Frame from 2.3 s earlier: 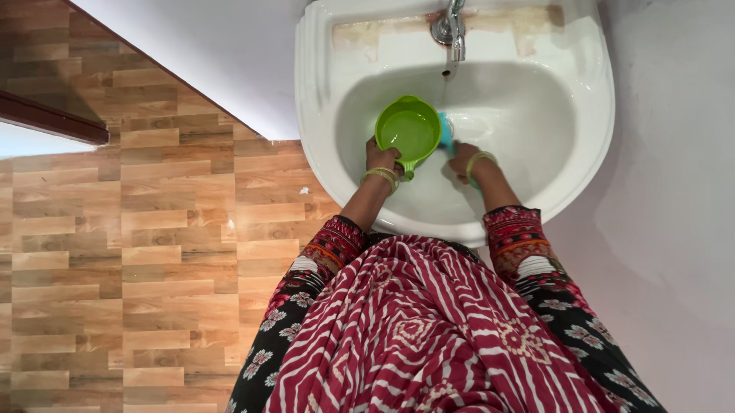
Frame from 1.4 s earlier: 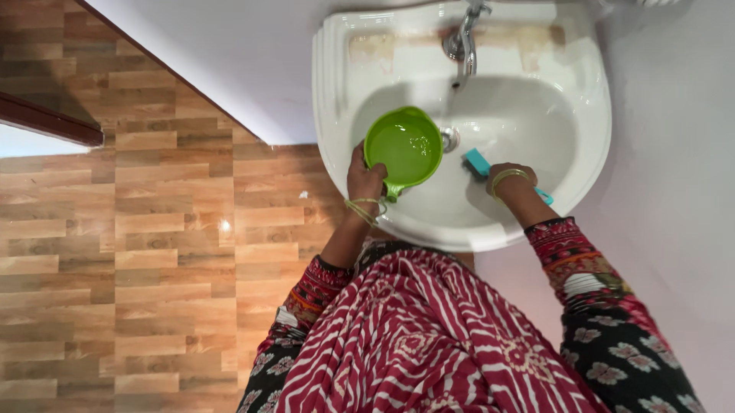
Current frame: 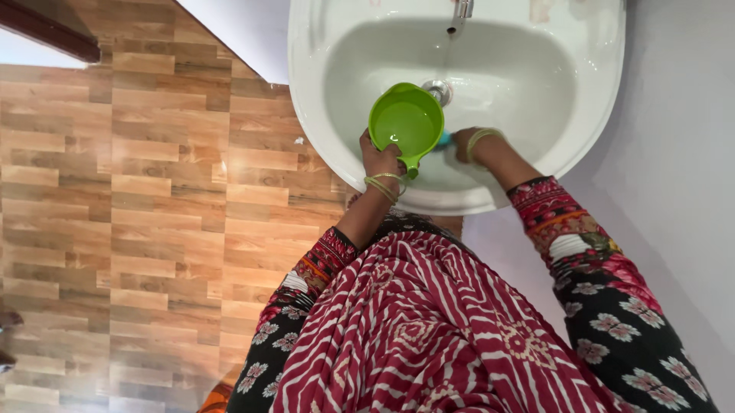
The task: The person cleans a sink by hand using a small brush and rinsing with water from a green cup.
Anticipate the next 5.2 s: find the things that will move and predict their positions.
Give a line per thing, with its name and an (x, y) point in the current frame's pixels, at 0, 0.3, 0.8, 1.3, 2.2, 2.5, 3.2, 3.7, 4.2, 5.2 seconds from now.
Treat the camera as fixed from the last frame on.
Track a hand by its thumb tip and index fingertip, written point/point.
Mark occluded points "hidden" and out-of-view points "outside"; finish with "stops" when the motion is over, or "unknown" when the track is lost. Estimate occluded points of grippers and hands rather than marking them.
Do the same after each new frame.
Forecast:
green plastic cup: (407, 123) (406, 117) (417, 127) (432, 131) (428, 122) (423, 126) (419, 125) stops
turquoise scrub brush: (473, 147) (448, 153) (496, 147) (523, 137) (500, 156) (529, 121) (475, 119) (507, 89) (503, 108) (494, 106)
left hand: (397, 150)/(376, 128) (395, 143)/(374, 120) (403, 153)/(382, 127) (415, 153)/(397, 125) (410, 142)/(395, 115) (407, 146)/(391, 118) stops
right hand: (463, 154)/(457, 144) (448, 161)/(438, 150) (477, 153)/(469, 147) (508, 151)/(511, 148) (488, 154)/(487, 135) (518, 114)/(525, 99) (472, 116)/(467, 90) (502, 95)/(493, 70) (495, 106)/(488, 87) (484, 103)/(476, 87)

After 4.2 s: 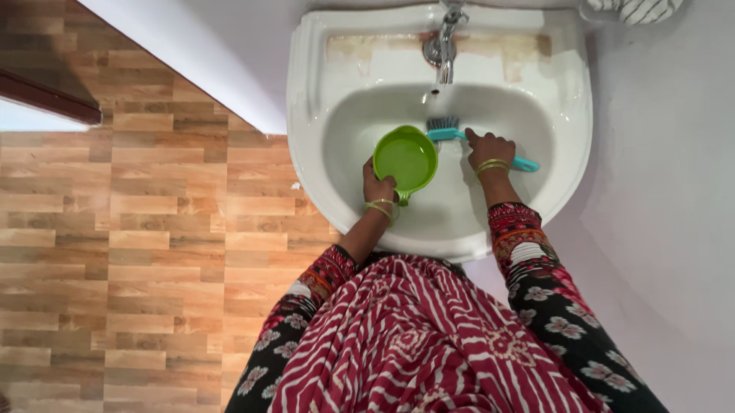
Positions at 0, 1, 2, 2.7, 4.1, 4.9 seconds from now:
green plastic cup: (405, 159) (406, 158) (400, 157) (377, 155) (282, 200) (302, 196)
turquoise scrub brush: (482, 146) (474, 144) (437, 132) (401, 126) (367, 124) (360, 173)
left hand: (392, 181)/(377, 156) (395, 180)/(378, 155) (389, 182)/(368, 159) (363, 179)/(345, 151) (288, 231)/(259, 219) (307, 229)/(275, 217)
right hand: (475, 144)/(467, 128) (464, 142)/(456, 128) (430, 127)/(420, 114) (396, 140)/(391, 133) (359, 136)/(347, 123) (354, 176)/(344, 145)

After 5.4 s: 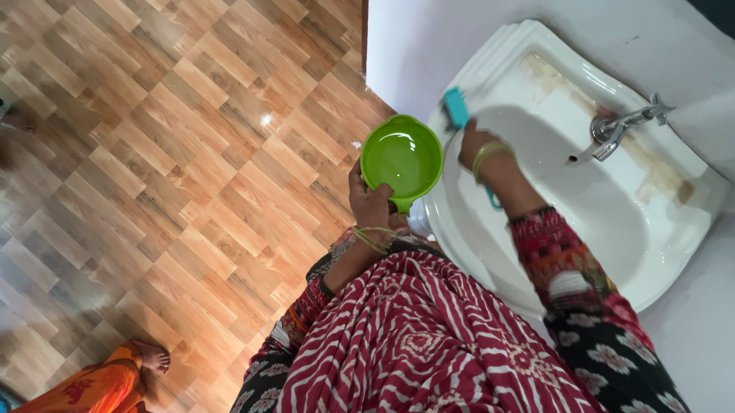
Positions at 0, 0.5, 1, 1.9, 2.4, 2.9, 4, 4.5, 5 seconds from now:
green plastic cup: (402, 159) (405, 161) (406, 164) (417, 162) (405, 149) (401, 135) (433, 110) (458, 98) (460, 102)
turquoise scrub brush: (475, 147) (471, 149) (466, 152) (521, 84) (500, 59) (525, 39) (503, 105) (528, 94) (532, 96)
left hand: (387, 186)/(368, 157) (390, 186)/(368, 159) (393, 190)/(371, 163) (398, 183)/(382, 148) (382, 168)/(371, 130) (379, 153)/(371, 112) (408, 120)/(406, 93) (431, 104)/(428, 78) (430, 104)/(432, 77)
right hand: (473, 149)/(480, 120) (470, 154)/(476, 129) (454, 158)/(464, 124) (510, 89)/(514, 86) (465, 64)/(495, 62) (510, 51)/(512, 48) (498, 108)/(501, 112) (519, 93)/(525, 107) (520, 92)/(527, 104)

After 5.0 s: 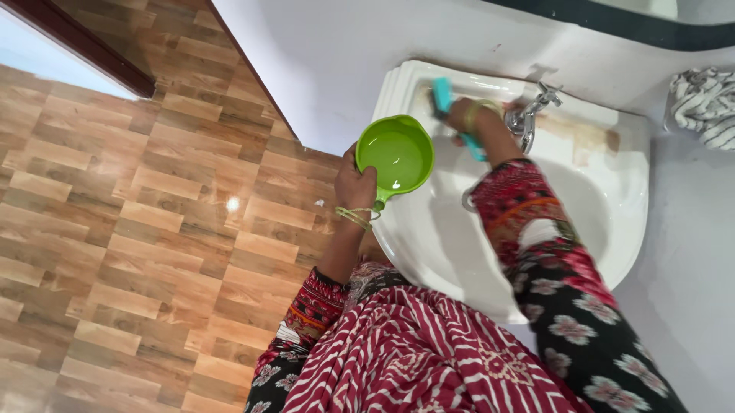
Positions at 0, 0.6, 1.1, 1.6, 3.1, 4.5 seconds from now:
green plastic cup: (394, 155) (429, 152) (401, 137) (395, 145) (390, 157) (413, 179)
turquoise scrub brush: (458, 119) (526, 151) (521, 154) (526, 140) (461, 176) (444, 226)
left hand: (369, 167)/(361, 143) (407, 169)/(396, 140) (384, 159)/(368, 130) (378, 167)/(364, 139) (371, 178)/(361, 159) (393, 198)/(384, 172)
right hand: (447, 120)/(458, 126) (516, 150)/(514, 157) (503, 155)/(508, 161) (504, 130)/(518, 137) (444, 177)/(465, 151) (439, 230)/(444, 210)

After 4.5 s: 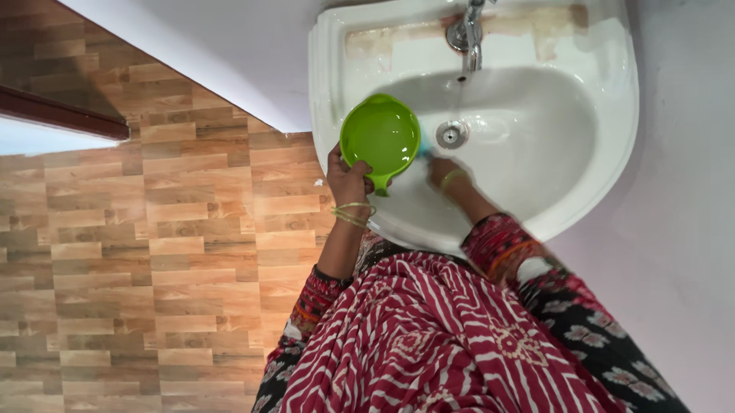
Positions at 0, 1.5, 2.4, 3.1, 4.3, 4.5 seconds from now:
green plastic cup: (380, 138) (417, 151) (432, 151) (427, 136) stops
turquoise scrub brush: (438, 169) (524, 124) (474, 135) (499, 155) (518, 163) (486, 192)
left hand: (366, 165)/(348, 142) (400, 171)/(384, 145) (412, 168)/(401, 143) (414, 157)/(395, 135) (404, 154)/(389, 128) (404, 150)/(394, 121)
right hand: (434, 175)/(433, 152) (519, 126)/(525, 108) (471, 144)/(477, 117) (484, 156)/(501, 132) (508, 167)/(507, 153) (462, 197)/(465, 184)

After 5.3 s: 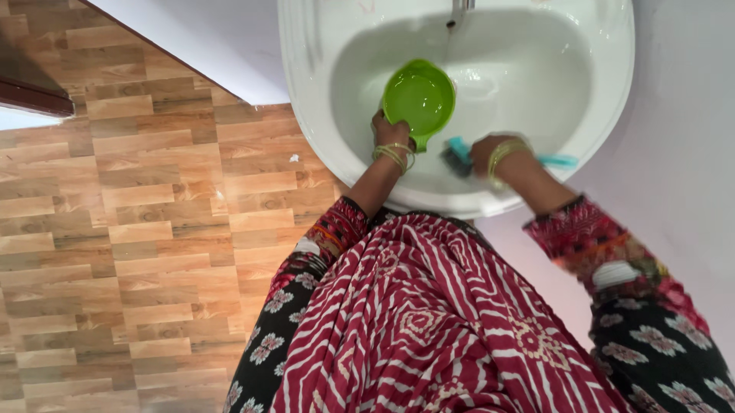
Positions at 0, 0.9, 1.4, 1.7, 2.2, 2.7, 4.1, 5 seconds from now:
green plastic cup: (418, 100) (423, 90) (428, 90) (427, 87) (420, 91) (416, 96) (400, 109) (399, 110)
turquoise scrub brush: (509, 156) (505, 140) (503, 153) (500, 166) (513, 187) (503, 142) (466, 122) (465, 97)
left hand: (403, 124)/(383, 107) (406, 112)/(386, 98) (410, 114)/(391, 98) (410, 111)/(391, 97) (403, 116)/(386, 103) (398, 120)/(382, 104) (389, 132)/(368, 111) (390, 132)/(370, 114)
right hand: (482, 165)/(482, 159) (472, 160)/(475, 153) (467, 176)/(473, 166) (471, 186)/(478, 180) (480, 197)/(482, 194) (479, 156)/(485, 147) (450, 126)/(446, 121) (442, 109)/(444, 107)

